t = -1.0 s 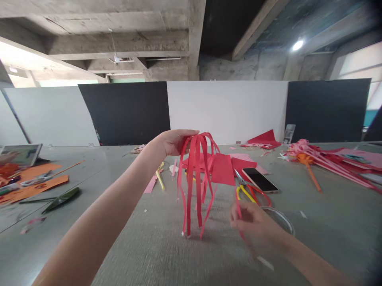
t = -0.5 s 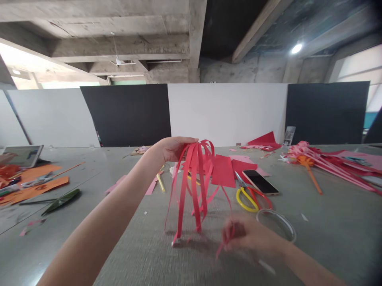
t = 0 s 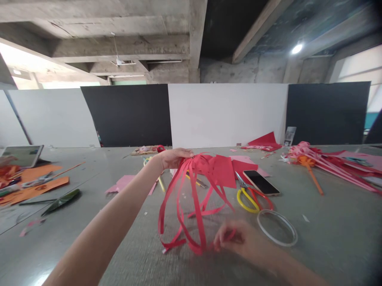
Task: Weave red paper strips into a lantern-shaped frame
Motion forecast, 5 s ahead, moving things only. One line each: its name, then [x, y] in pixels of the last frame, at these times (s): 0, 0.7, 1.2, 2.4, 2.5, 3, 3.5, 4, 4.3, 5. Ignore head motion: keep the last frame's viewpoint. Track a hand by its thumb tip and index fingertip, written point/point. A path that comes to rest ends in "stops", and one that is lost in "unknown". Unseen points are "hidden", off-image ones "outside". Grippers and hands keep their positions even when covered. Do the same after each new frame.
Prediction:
red paper strip lantern frame: [191, 195] [187, 201] [184, 205] [182, 200] [182, 201] [183, 204] [185, 204] [187, 206] [187, 206] [184, 205]
left hand: [194, 156]/[195, 158] [189, 168]/[190, 167] [190, 175]/[191, 171] [182, 249]/[184, 255] [183, 248]/[182, 254] [207, 257]/[209, 248] [211, 245]/[215, 249] [219, 229]/[216, 228] [219, 236]/[217, 238] [207, 241]/[207, 251]
right hand: [222, 243]/[221, 247] [223, 229]/[223, 232] [221, 234]/[220, 237] [215, 232]/[211, 233] [216, 229]/[212, 230] [223, 219]/[221, 218] [227, 213]/[226, 213] [231, 209]/[234, 210] [228, 215]/[230, 212] [212, 244]/[217, 241]

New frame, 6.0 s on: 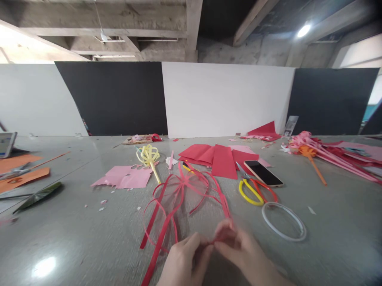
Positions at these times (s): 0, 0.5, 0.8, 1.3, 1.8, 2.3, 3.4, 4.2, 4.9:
left hand: [211, 247]/[209, 258] [212, 242]/[211, 256] [215, 245]/[211, 256] [213, 243]/[212, 256] [215, 245]/[212, 257] [215, 245]/[210, 254] [211, 252]/[206, 265] [189, 182]/[187, 180] [190, 185]/[191, 189]
right hand: [215, 243]/[218, 237] [217, 240]/[218, 230] [217, 242]/[218, 231] [216, 241]/[218, 230] [216, 242]/[217, 230] [217, 243]/[218, 232] [214, 249]/[216, 241] [223, 229]/[224, 229] [226, 229]/[227, 230]

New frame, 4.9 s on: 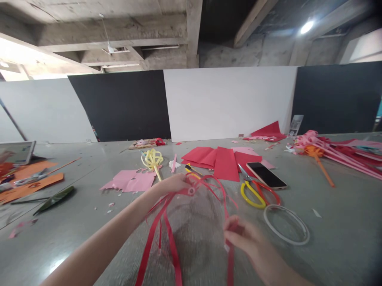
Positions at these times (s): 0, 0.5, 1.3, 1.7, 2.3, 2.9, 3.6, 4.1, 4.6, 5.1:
left hand: [192, 188]/[192, 192] [191, 185]/[194, 185] [197, 207]/[195, 184] [212, 251]/[214, 244] [207, 245]/[210, 252] [207, 252]/[206, 262] [211, 251]/[210, 264] [215, 255]/[211, 267] [216, 249]/[213, 266] [217, 252]/[215, 270]
right hand: [224, 231]/[226, 232] [222, 233]/[224, 234] [220, 230]/[223, 232] [217, 240]/[220, 239] [217, 247]/[222, 248] [216, 247]/[222, 250] [216, 249]/[222, 247] [217, 248]/[222, 246] stops

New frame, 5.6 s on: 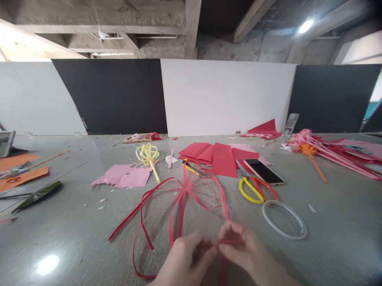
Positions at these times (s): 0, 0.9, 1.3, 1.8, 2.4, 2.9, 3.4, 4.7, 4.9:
left hand: [215, 247]/[212, 262] [210, 253]/[211, 264] [211, 250]/[211, 263] [214, 250]/[213, 268] [214, 248]/[216, 268] [215, 249]/[218, 265] [205, 252]/[204, 263] [208, 246]/[213, 253] [208, 249]/[213, 257]
right hand: [219, 247]/[223, 242] [217, 242]/[222, 245] [217, 246]/[223, 248] [217, 248]/[221, 248] [219, 244]/[223, 243] [220, 242]/[224, 242] [227, 235]/[229, 208] [219, 245]/[216, 252] [219, 245]/[217, 255]

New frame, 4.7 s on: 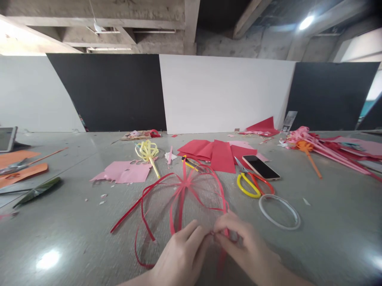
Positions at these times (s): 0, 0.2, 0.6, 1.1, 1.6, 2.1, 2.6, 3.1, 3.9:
left hand: [206, 237]/[211, 242] [207, 239]/[212, 246] [207, 242]/[211, 252] [207, 242]/[212, 251] [207, 242]/[211, 252] [207, 243]/[211, 254] [197, 222]/[200, 233] [121, 177]/[115, 183] [150, 172]/[157, 168]
right hand: [217, 235]/[214, 241] [217, 235]/[216, 244] [218, 236]/[217, 246] [219, 237]/[217, 247] [217, 238]/[217, 248] [217, 237]/[218, 248] [219, 230]/[217, 234] [226, 222]/[222, 228] [221, 233]/[217, 241]

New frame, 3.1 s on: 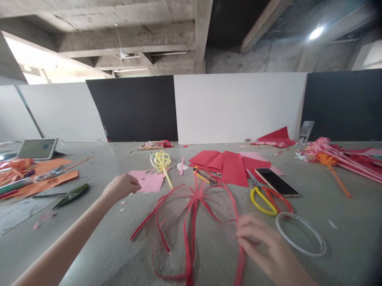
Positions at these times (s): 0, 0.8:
left hand: [141, 185]/[136, 190] [166, 181]/[172, 178]
right hand: [242, 238]/[238, 243] [237, 249]/[232, 257]

